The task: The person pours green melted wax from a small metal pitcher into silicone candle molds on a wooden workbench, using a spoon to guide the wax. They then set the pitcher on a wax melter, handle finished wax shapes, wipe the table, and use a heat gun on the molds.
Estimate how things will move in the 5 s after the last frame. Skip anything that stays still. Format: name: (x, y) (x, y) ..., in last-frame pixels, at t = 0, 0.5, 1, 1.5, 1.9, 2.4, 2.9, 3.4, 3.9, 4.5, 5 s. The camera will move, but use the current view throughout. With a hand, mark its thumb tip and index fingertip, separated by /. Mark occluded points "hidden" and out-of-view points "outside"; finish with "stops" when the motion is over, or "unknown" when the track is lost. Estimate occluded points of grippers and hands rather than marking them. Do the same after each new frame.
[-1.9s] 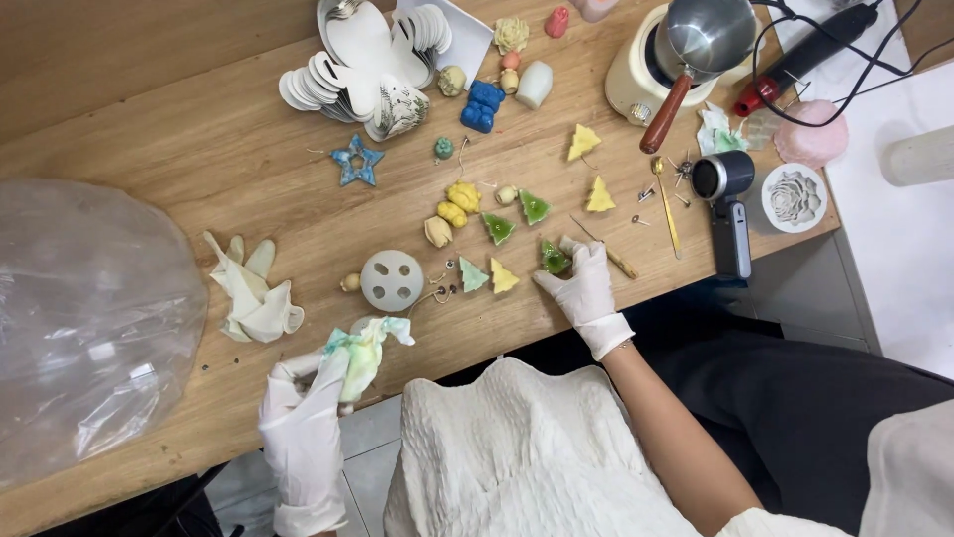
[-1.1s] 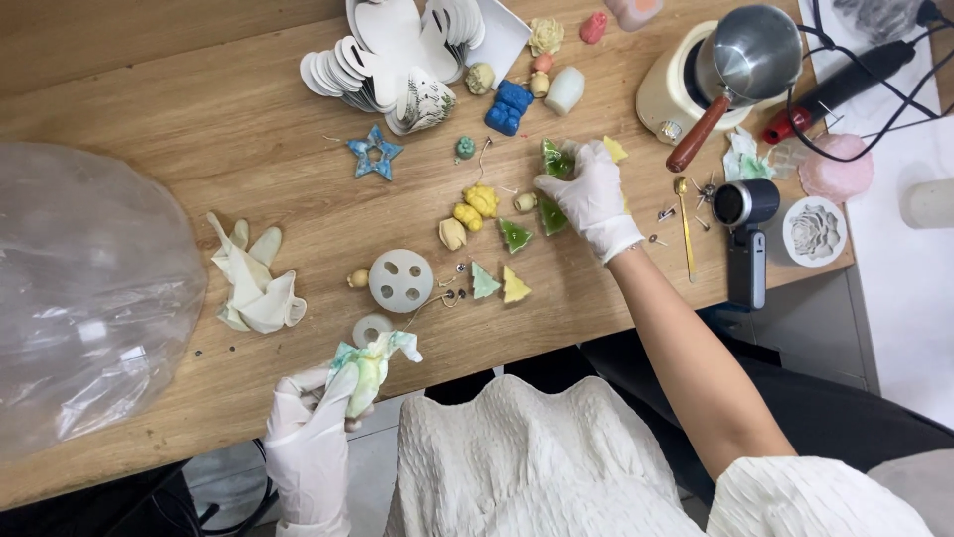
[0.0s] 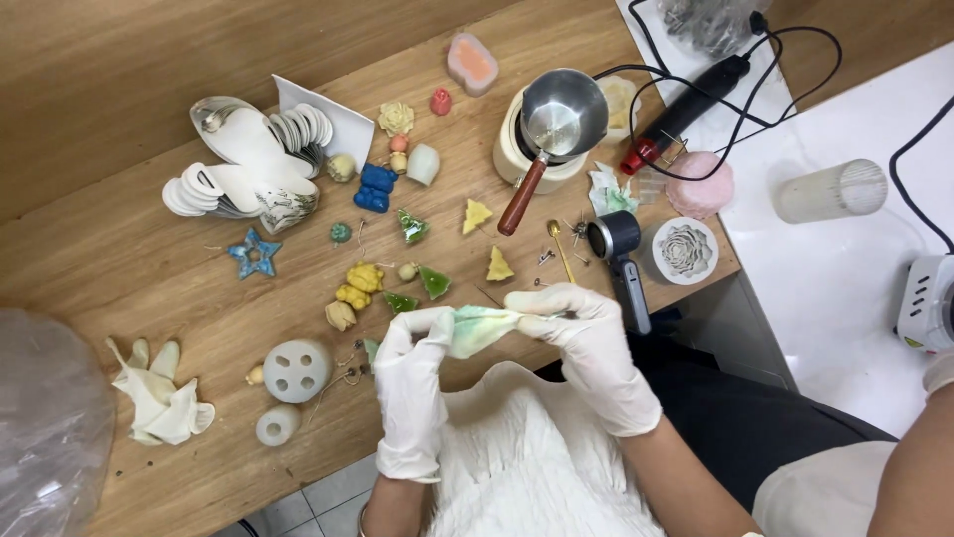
green-stained crumpled tissue: (480, 327) (573, 231) (541, 168) (522, 128) (539, 123) (562, 116) (588, 109) (565, 124) (543, 137) (549, 135) (582, 123)
small metal pitcher with wooden handle: (563, 113) (563, 113) (549, 120) (551, 126) (566, 132) (569, 121) (558, 112) (558, 117) stops
left hand: (441, 318)/(445, 318) (565, 236)/(555, 224) (569, 184)/(550, 209) (559, 191)/(535, 209) (554, 171)/(540, 198) (553, 187)/(531, 194) (549, 175)/(518, 190) (545, 186)/(522, 198) (547, 188)/(523, 200) (539, 193)/(532, 202) (528, 194)/(517, 194)
right hand: (519, 325)/(514, 306) (584, 253)/(590, 203) (560, 115)/(554, 114) (533, 125)/(527, 118) (572, 118)/(571, 107) (557, 154)/(553, 148) (589, 96)/(586, 96) (562, 135)/(552, 130) (538, 144)/(532, 140) (566, 154)/(559, 156) (563, 148)/(553, 148)

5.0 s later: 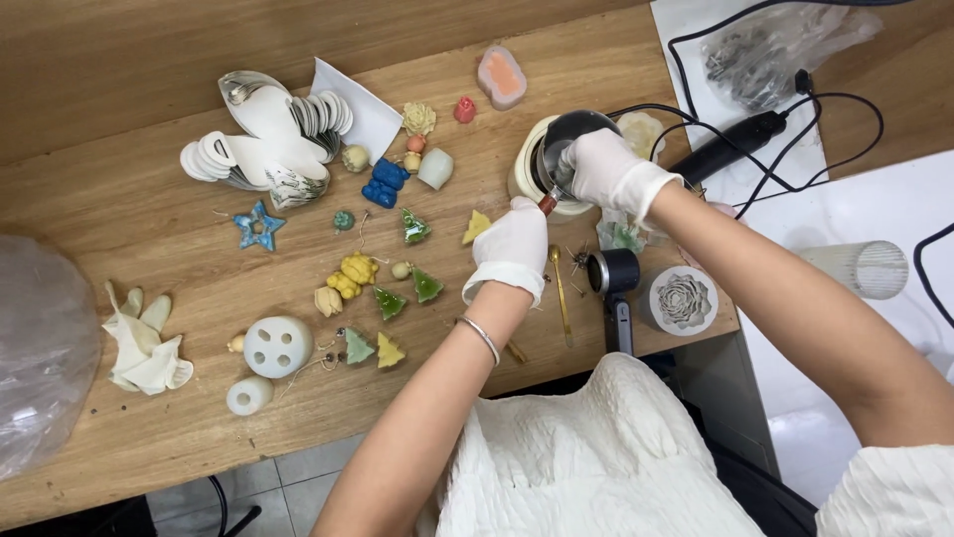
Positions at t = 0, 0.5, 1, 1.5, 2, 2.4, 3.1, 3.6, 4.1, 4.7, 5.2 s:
green-stained crumpled tissue: (590, 161) (638, 160) (643, 233) (588, 255) (625, 113) (568, 118) (599, 125) (628, 179) (658, 236) (576, 278) (556, 286)
small metal pitcher with wooden handle: (575, 152) (578, 153) (588, 154) (588, 154) (588, 154) (566, 154) (568, 143) (574, 140) (640, 198) (571, 265) (531, 293)
left hand: (528, 219)/(518, 216) (585, 231)/(524, 219) (629, 254)/(615, 243) (588, 250)/(598, 252) (568, 223)/(516, 199) (556, 210)/(537, 226) (550, 214)/(532, 216) (550, 220)/(541, 216) (570, 234)/(557, 233) (491, 291)/(482, 292) (454, 307)/(452, 312)
right hand: (573, 176)/(563, 175) (645, 156)/(634, 137) (690, 190)/(676, 184) (578, 282)/(599, 230) (620, 123)/(632, 112) (569, 126)/(571, 121) (591, 143)/(597, 131) (588, 158)/(578, 142) (663, 230)/(656, 204) (558, 329)/(525, 302) (578, 307)/(558, 265)

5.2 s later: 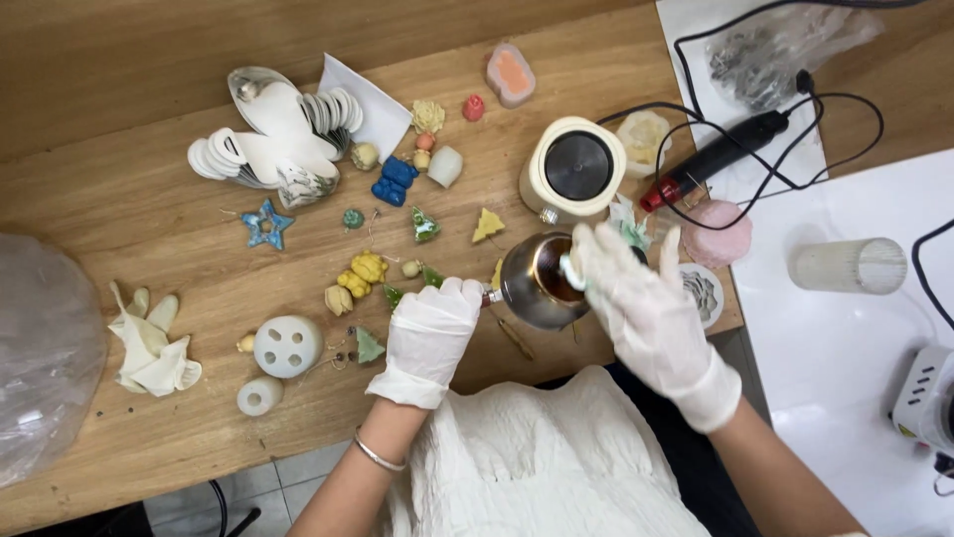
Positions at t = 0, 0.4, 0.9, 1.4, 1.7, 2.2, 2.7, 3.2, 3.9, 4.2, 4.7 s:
green-stained crumpled tissue: (572, 270) (561, 282) (527, 255) (665, 201) (696, 183) (653, 219) (689, 170) (583, 126) (539, 141) (585, 155) (567, 173)
small metal pitcher with wooden handle: (546, 279) (547, 276) (549, 283) (613, 195) (613, 181) (593, 145) (586, 151) (574, 149) (562, 138) (570, 148) (571, 148)
left hand: (467, 296)/(466, 302) (470, 295)/(466, 295) (474, 290)/(468, 292) (584, 264)/(554, 272) (602, 253)/(571, 275) (598, 200)/(587, 236) (574, 213)/(543, 218) (570, 216)/(536, 228) (561, 214)/(534, 230) stops
right hand: (594, 291)/(575, 249) (590, 302)/(561, 261) (551, 261)/(529, 234) (679, 217)/(668, 206) (733, 206)/(716, 211) (638, 234)/(655, 189) (695, 178)/(695, 171) (581, 142)/(578, 131) (536, 168)/(536, 161) (610, 166)/(598, 168) (580, 181)/(574, 173)

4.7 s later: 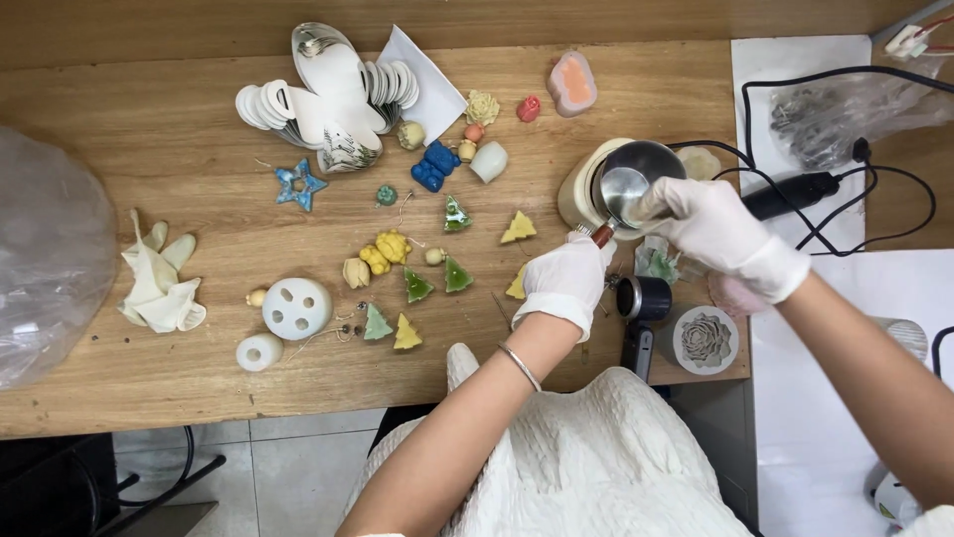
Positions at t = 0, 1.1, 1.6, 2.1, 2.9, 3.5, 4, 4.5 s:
green-stained crumpled tissue: (641, 210) hidden (642, 256) (538, 352) stops
small metal pitcher with wooden handle: (641, 183) (627, 180) (645, 184) (659, 193) stops
left hand: (611, 244)/(577, 251) (612, 245)/(576, 252) (602, 251)/(569, 255) (579, 301)/(611, 265) (505, 324)/(496, 283) (490, 328)/(481, 298) (464, 295)/(446, 268) unknown
right hand: (644, 219)/(640, 210) (620, 186)/(616, 180) (632, 235)/(624, 234) (621, 323)/(620, 306) (625, 275)/(611, 272) (577, 233)/(571, 240) (873, 243)/(872, 248) outside

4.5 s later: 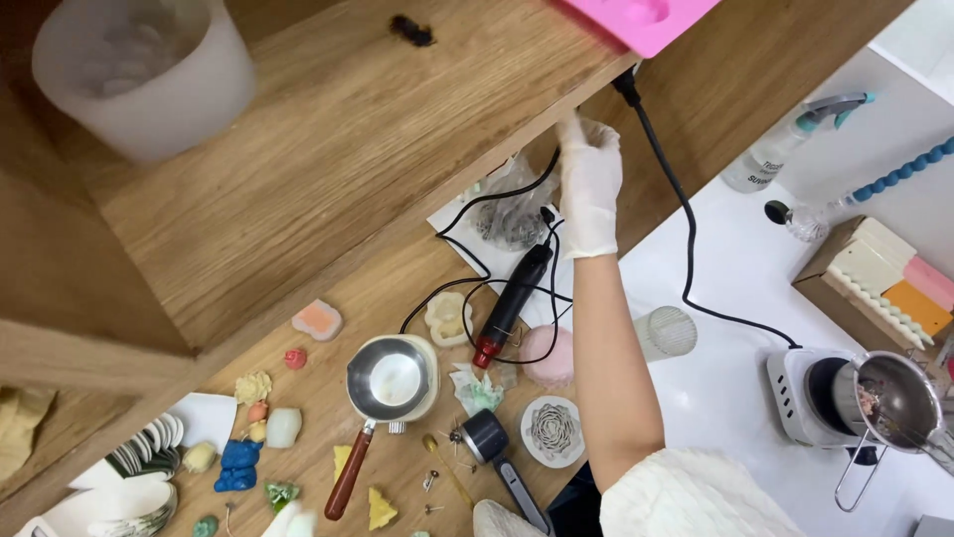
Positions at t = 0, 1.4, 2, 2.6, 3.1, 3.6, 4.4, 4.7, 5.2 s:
black heat gun with red nozzle: (511, 304) (511, 304) (511, 304) (511, 304) (511, 304) (512, 289) outside outside (154, 530)
black power cord of the wax melter: (462, 280) (446, 237) (117, 529) stops
right hand: (572, 119)/(580, 128) (524, 225)/(543, 216) (554, 210)/(561, 191) (598, 232)/(596, 222) (560, 254)/(556, 249) (518, 255)/(530, 259) outside/(487, 523) outside/(267, 532) (116, 458)/(127, 454)

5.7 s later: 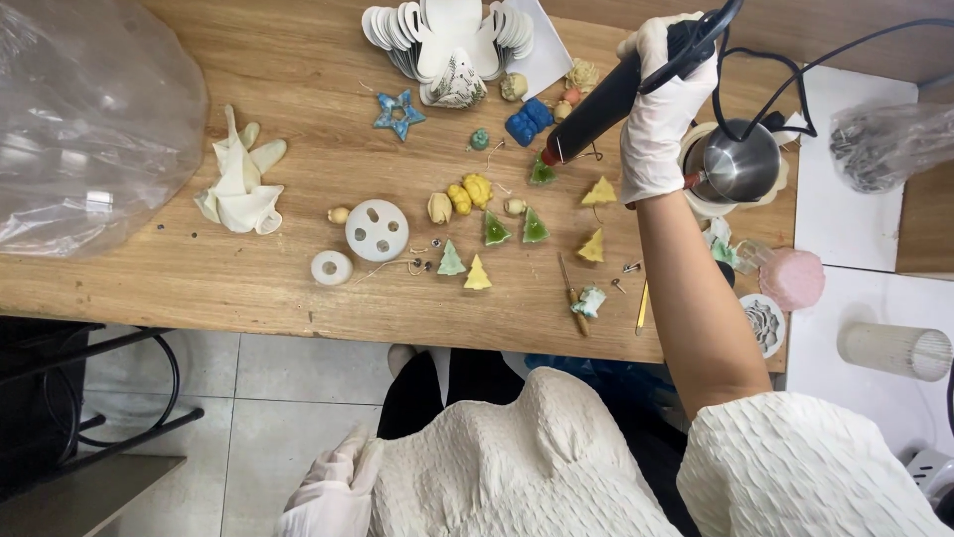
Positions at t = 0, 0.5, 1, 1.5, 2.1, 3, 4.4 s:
black heat gun with red nozzle: (611, 98) (607, 97) (616, 94) (615, 100) (627, 109) (648, 122) (654, 130)
left hand: (364, 474)/(371, 438) (366, 473)/(367, 439) (376, 458)/(363, 431) (381, 454)/(361, 433) (380, 457)/(362, 435) (386, 449)/(366, 431) (384, 448)/(363, 431)
right hand: (648, 23)/(655, 31) (640, 29)/(647, 34) (648, 23)/(654, 28) (645, 27)/(653, 33) (656, 42)/(663, 45) (684, 61)/(691, 59) (699, 70)/(703, 73)

